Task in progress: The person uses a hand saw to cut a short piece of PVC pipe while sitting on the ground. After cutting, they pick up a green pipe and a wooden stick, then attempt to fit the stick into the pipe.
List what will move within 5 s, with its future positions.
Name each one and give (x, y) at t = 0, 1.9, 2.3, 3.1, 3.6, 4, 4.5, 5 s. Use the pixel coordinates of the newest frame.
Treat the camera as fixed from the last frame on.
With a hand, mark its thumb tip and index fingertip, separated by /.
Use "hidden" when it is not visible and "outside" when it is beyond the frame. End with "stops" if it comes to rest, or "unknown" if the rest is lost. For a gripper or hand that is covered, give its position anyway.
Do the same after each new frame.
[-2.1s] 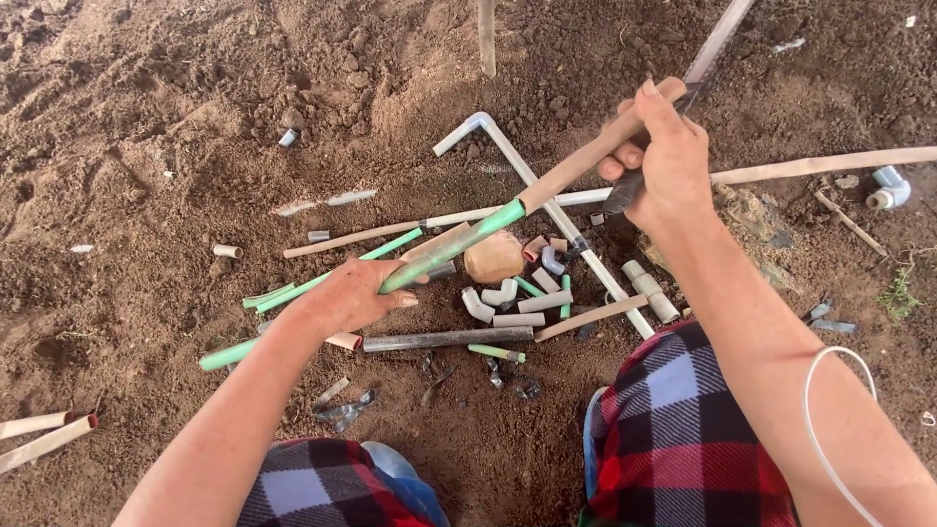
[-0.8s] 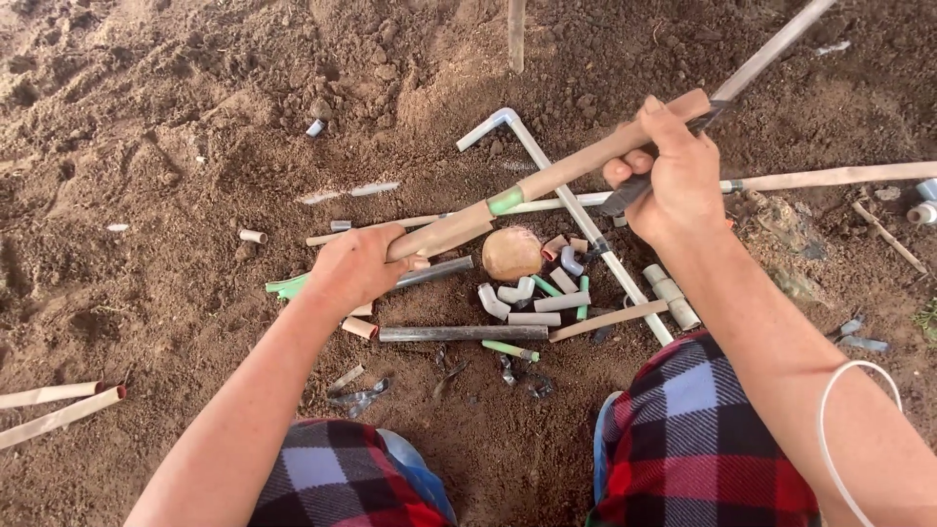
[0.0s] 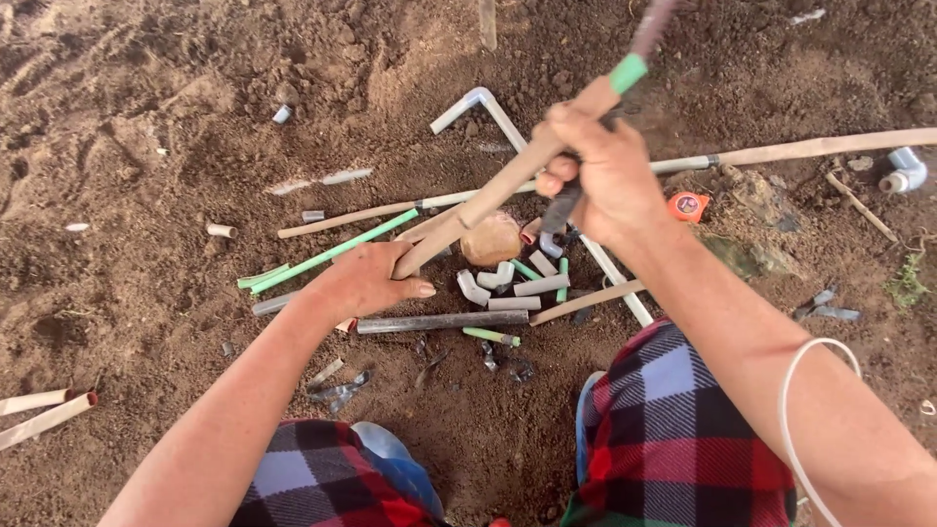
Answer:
hand saw blade with black taped handle: (612, 110) (539, 368) stops
green plastic pipe: (490, 198) (392, 270) (416, 250) (481, 196) (326, 182) (296, 179) (291, 222) (299, 211)
notched tan hose sleeve: (490, 198) (396, 265) (423, 243) (507, 175) (326, 169) (263, 145) (228, 180) (250, 175)
long flattened tan hose: (425, 231) (410, 292) (434, 245) (487, 214) (526, 91) (359, 125) (318, 203) (393, 148)
left hand: (425, 285)/(408, 281) (384, 311)/(364, 308) (397, 281)/(380, 269) (424, 256)/(406, 218) (365, 236)/(341, 229) (371, 218)/(359, 195) (366, 218)/(365, 225) (356, 210)/(359, 220)

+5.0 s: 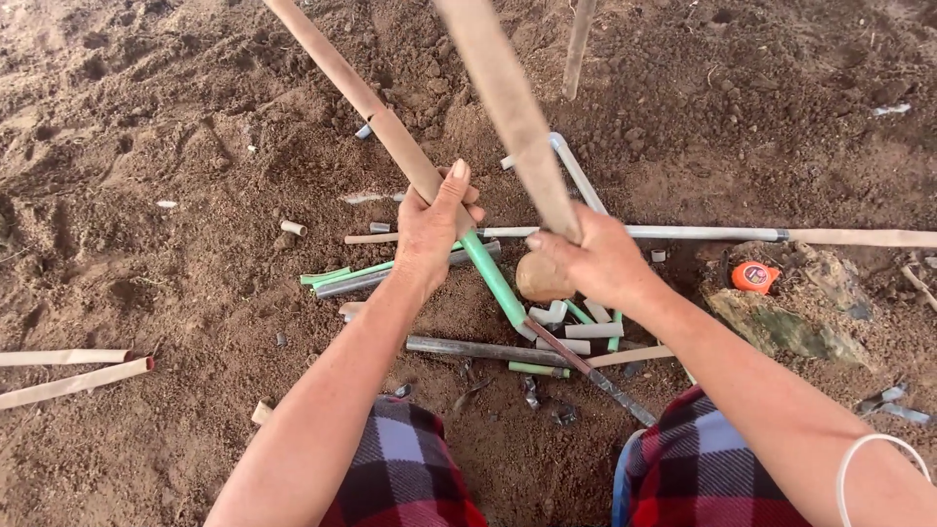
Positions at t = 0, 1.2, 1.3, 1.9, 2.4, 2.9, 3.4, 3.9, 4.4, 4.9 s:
green plastic pipe: (410, 158) (432, 218) (438, 236) (494, 256) (482, 259) (482, 257) (451, 248) (452, 263) (456, 272) (451, 264)
notched tan hose sleeve: (376, 116) (388, 210) (388, 245) (472, 278) (458, 313) (463, 311) hidden hidden hidden hidden
long flattened tan hose: (512, 110) (477, 163) (587, 160) (685, 140) (707, 146) (702, 139) (791, 129) (766, 125) (743, 128) (758, 121)
left hand: (465, 164)/(458, 177) (497, 240)/(500, 209) (491, 230)/(489, 223) (566, 282)/(543, 228) (537, 247)/(529, 225) (540, 241)/(530, 224) (502, 247)/(504, 229) (510, 269)/(511, 253) (514, 289)/(518, 275) (508, 255)/(500, 248)
right hand: (530, 241)/(535, 232) (556, 267)/(565, 256) (571, 213)/(587, 223) (608, 155)/(598, 167) (552, 217)/(542, 208) (529, 217)/(537, 214) (670, 134)/(661, 131) (660, 162)/(642, 145) (652, 174)/(636, 167) (656, 161)/(646, 152)

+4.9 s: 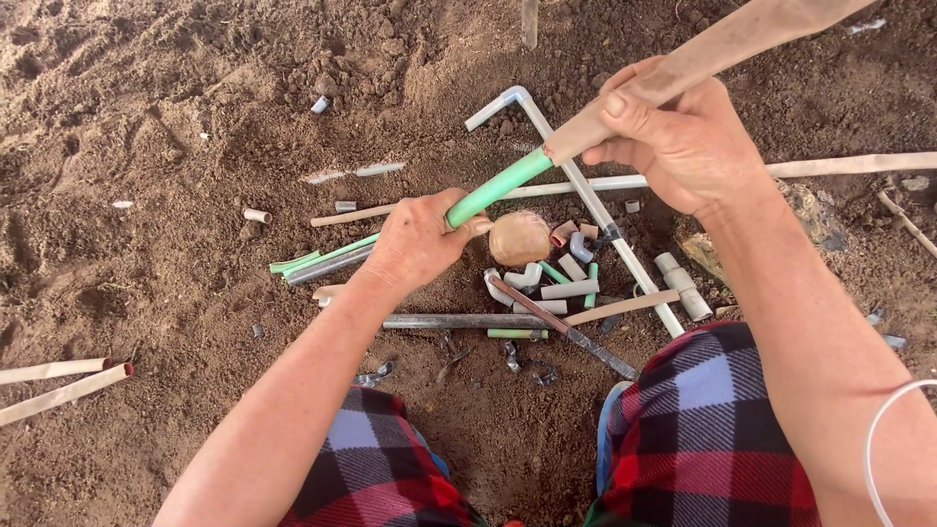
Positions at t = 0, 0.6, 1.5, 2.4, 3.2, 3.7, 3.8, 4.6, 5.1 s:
green plastic pipe: (417, 239) (421, 241) (411, 254) (434, 224) (464, 220) (455, 195) (452, 197) (458, 212) (464, 206)
notched tan hose sleeve: hidden hidden (330, 315) (415, 236) (452, 229) (433, 210) (430, 212) (434, 227) (437, 222)
long flattened tan hose: (725, 47) (757, 42) (710, 63) (745, 54) (730, 47) (774, 35) (773, 44) (753, 53) (736, 49)
left hand: (477, 224)/(469, 218) (482, 238)/(487, 226) (477, 219)/(471, 203) (462, 231)/(453, 226) (501, 230)/(495, 231) (471, 202)/(456, 209) (467, 202)/(450, 214) (467, 214)/(449, 233) (467, 213)/(453, 227)
right hand: (615, 105)/(605, 96) (614, 96)/(608, 90) (526, 148)/(526, 156) (597, 103)/(590, 98) (584, 120)/(577, 118) (637, 76)/(635, 78) (680, 50)/(658, 68) (615, 102)/(615, 100) (600, 92)/(599, 103)

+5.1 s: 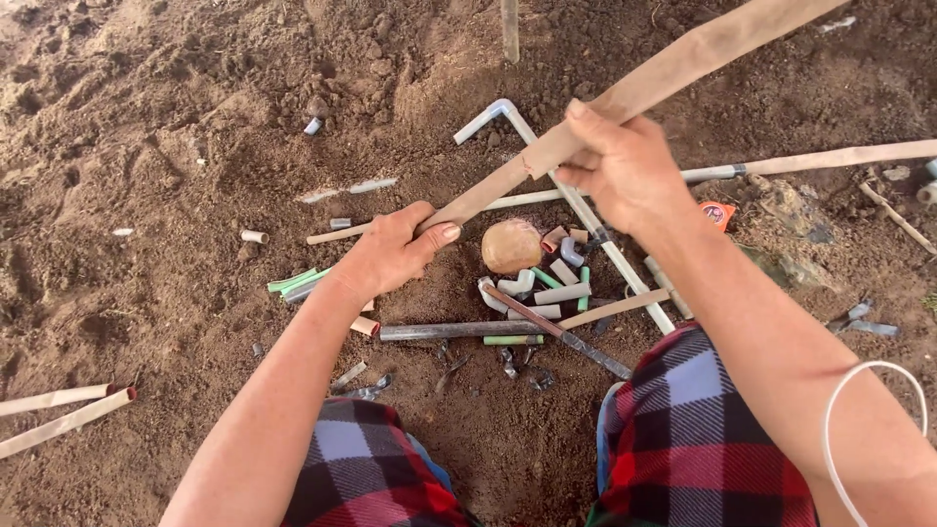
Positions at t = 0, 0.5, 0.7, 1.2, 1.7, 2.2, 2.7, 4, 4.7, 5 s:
green plastic pipe: (447, 220) (407, 241) (434, 242) (449, 201) (436, 204) (427, 229) (378, 247) (397, 261) (380, 270) (400, 257)
notched tan hose sleeve: (422, 237) (391, 252) (419, 259) (449, 201) (435, 204) (404, 246) (328, 267) (337, 291) (323, 306) (388, 274)
long flattened tan hose: (688, 59) (654, 62) (642, 56) (785, 43) (767, 47) (659, 78) (602, 178) (601, 194) (585, 177) (523, 105)
left hand: (450, 227)/(438, 241) (415, 220)/(423, 237) (447, 217)/(456, 235) (419, 256)/(407, 247) (404, 248)/(393, 241) (461, 236)/(452, 176) (408, 233)/(406, 226) (454, 261)/(449, 226) (460, 253)/(447, 222) (458, 219)/(439, 192)
right hand: (566, 106)/(567, 116) (554, 110)/(557, 111) (538, 111)/(536, 115) (653, 78)/(641, 90) (636, 83)/(626, 92) (536, 122)/(536, 137) (519, 210)/(511, 157) (526, 236)/(513, 208) (513, 217)/(504, 186) (463, 221)/(484, 219)

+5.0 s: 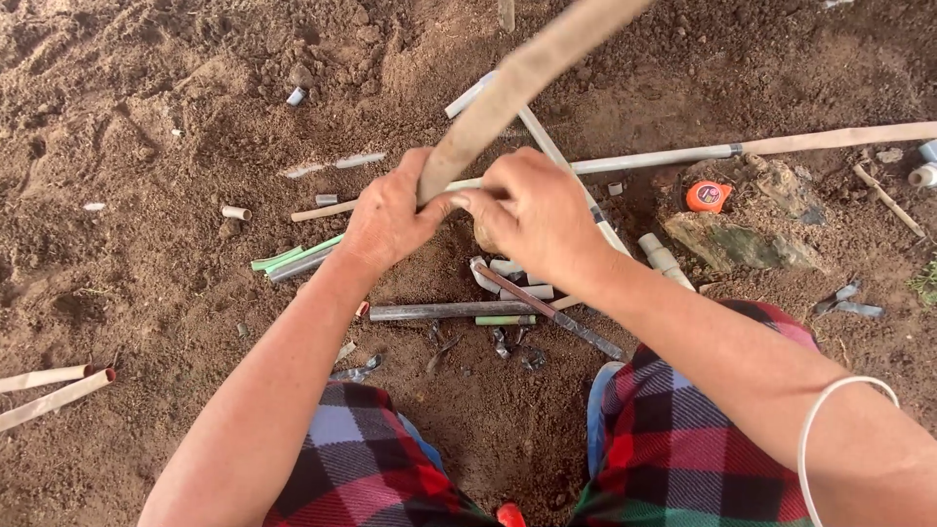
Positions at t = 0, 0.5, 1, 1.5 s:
green plastic pipe: (395, 234) (437, 231) (443, 235) (438, 245)
long flattened tan hose: (527, 73) (594, 71) (622, 52) (665, 58)
left hand: (457, 195)/(436, 167) (502, 201)/(476, 169) (506, 190)/(481, 173) (492, 210)/(480, 224)
right hand: (463, 197)/(485, 196) (482, 140)/(491, 153) (546, 81)/(545, 99) outside/(669, 0)

